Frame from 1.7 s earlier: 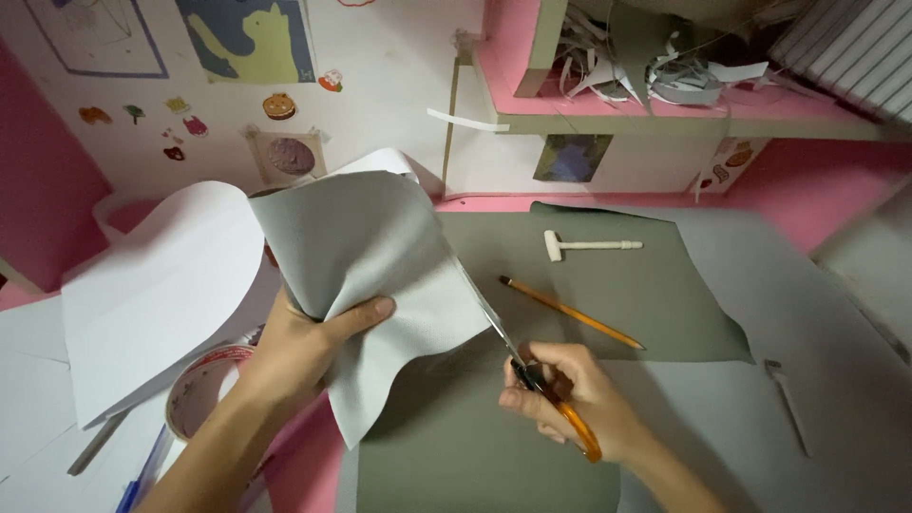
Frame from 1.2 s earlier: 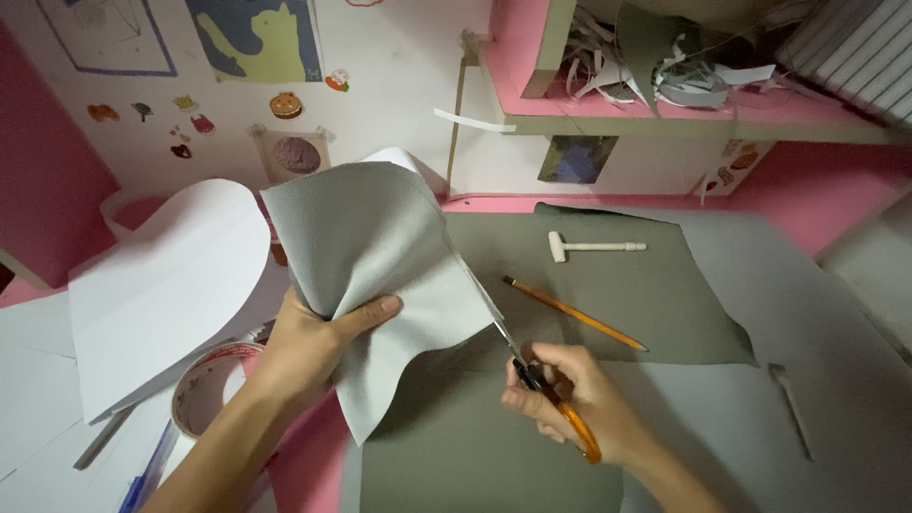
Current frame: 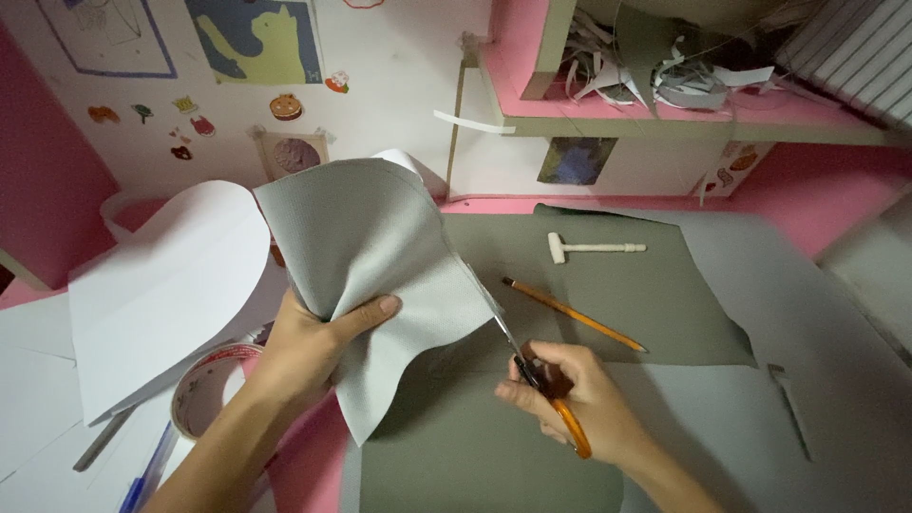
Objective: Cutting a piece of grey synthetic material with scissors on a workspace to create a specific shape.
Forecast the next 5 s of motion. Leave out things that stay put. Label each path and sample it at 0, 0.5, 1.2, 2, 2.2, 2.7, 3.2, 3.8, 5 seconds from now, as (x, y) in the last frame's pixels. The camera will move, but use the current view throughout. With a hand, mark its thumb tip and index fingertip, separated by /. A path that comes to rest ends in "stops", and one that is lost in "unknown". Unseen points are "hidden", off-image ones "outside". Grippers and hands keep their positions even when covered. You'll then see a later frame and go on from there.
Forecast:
grey synthetic material piece: (379, 278) (375, 276) (372, 272) (390, 284) (390, 284) (389, 283) (387, 282) (405, 302) (401, 297)
left hand: (396, 306)/(376, 272) (394, 302)/(379, 265) (392, 301)/(379, 269) (405, 310)/(385, 277) (405, 309)/(388, 275) (404, 309)/(392, 276) (403, 307)/(383, 275) (418, 322)/(402, 285) (415, 318)/(397, 281)

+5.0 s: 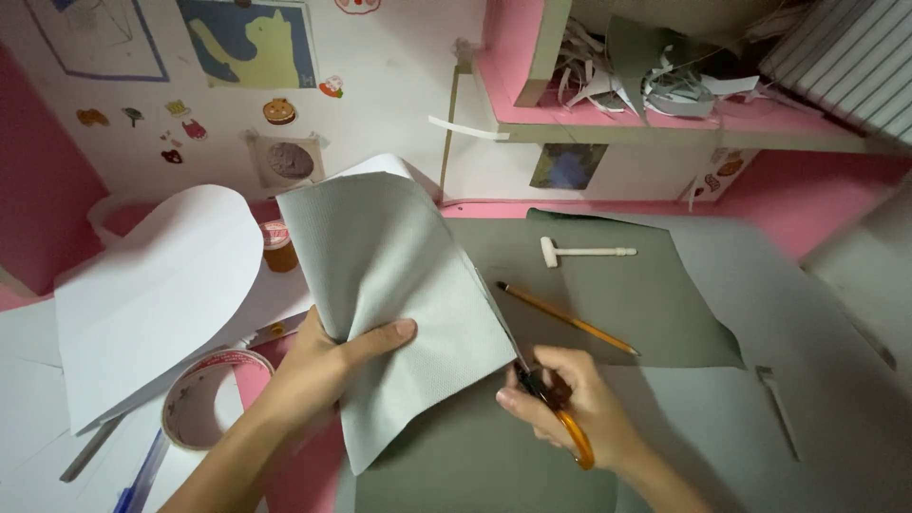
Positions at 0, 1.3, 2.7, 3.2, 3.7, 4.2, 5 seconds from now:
grey synthetic material piece: (398, 304) (415, 323) (438, 344) (434, 340) (434, 339) (434, 339) (445, 346)
orange-handled scissors: (534, 383) (547, 396) (558, 399) (555, 396) (553, 394) (557, 391) (561, 390)
left hand: (413, 325)/(393, 287) (424, 345)/(418, 307) (440, 350)/(425, 317) (438, 345)/(421, 314) (441, 346)/(427, 317) (428, 327)/(405, 287) (443, 343)/(428, 313)
right hand: (495, 394)/(520, 407) (537, 412)/(539, 408) (522, 402)/(531, 401) (518, 393)/(540, 402) (523, 398)/(536, 399) (505, 390)/(529, 403) (505, 394)/(501, 369)

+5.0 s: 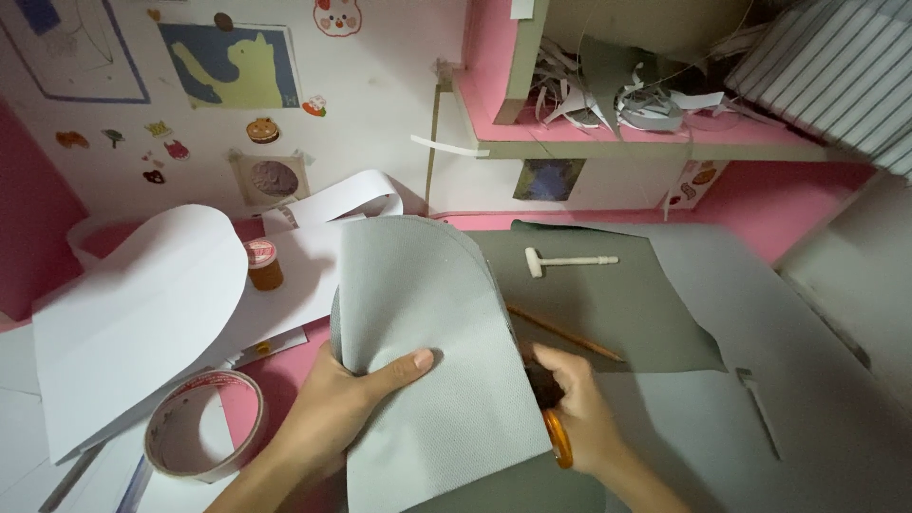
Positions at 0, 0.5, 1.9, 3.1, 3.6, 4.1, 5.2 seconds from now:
grey synthetic material piece: (432, 359) (428, 356) (427, 355) (417, 348) (416, 352) hidden hidden
left hand: (429, 357)/(415, 327) (424, 349)/(410, 315) (401, 328)/(391, 318) (403, 312)/(389, 298) (410, 323)/(389, 297) unknown
right hand: (492, 405)/(488, 380) (503, 395)/(489, 382) (491, 409)/(512, 404) (506, 415)/(520, 416) (504, 419)/(513, 409) (500, 430)/(504, 407) (497, 411)/(502, 396)

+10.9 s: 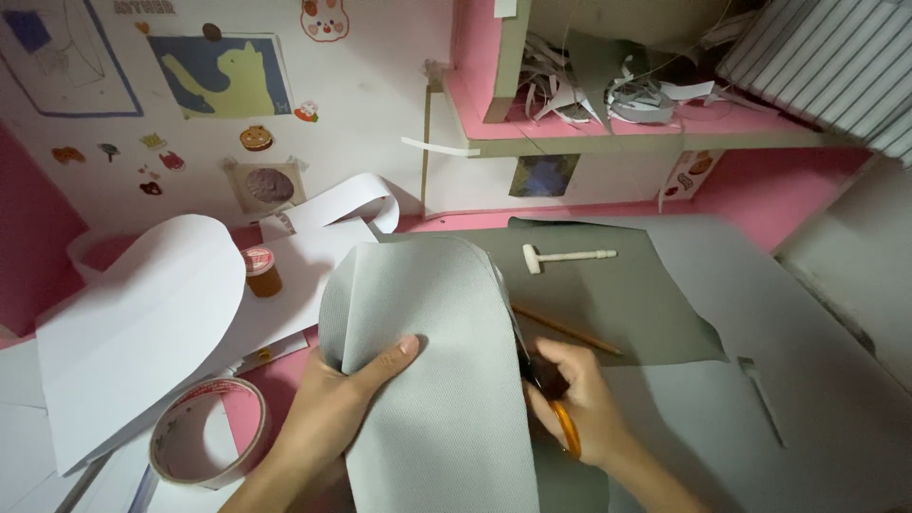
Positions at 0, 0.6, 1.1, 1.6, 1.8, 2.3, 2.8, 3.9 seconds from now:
right hand: (511, 376)/(509, 389) (511, 383)/(512, 387) (517, 381)/(537, 400) (515, 381)/(537, 392) (512, 375)/(542, 393) (508, 374)/(535, 391) (505, 379)/(528, 395) (509, 377)/(521, 395)

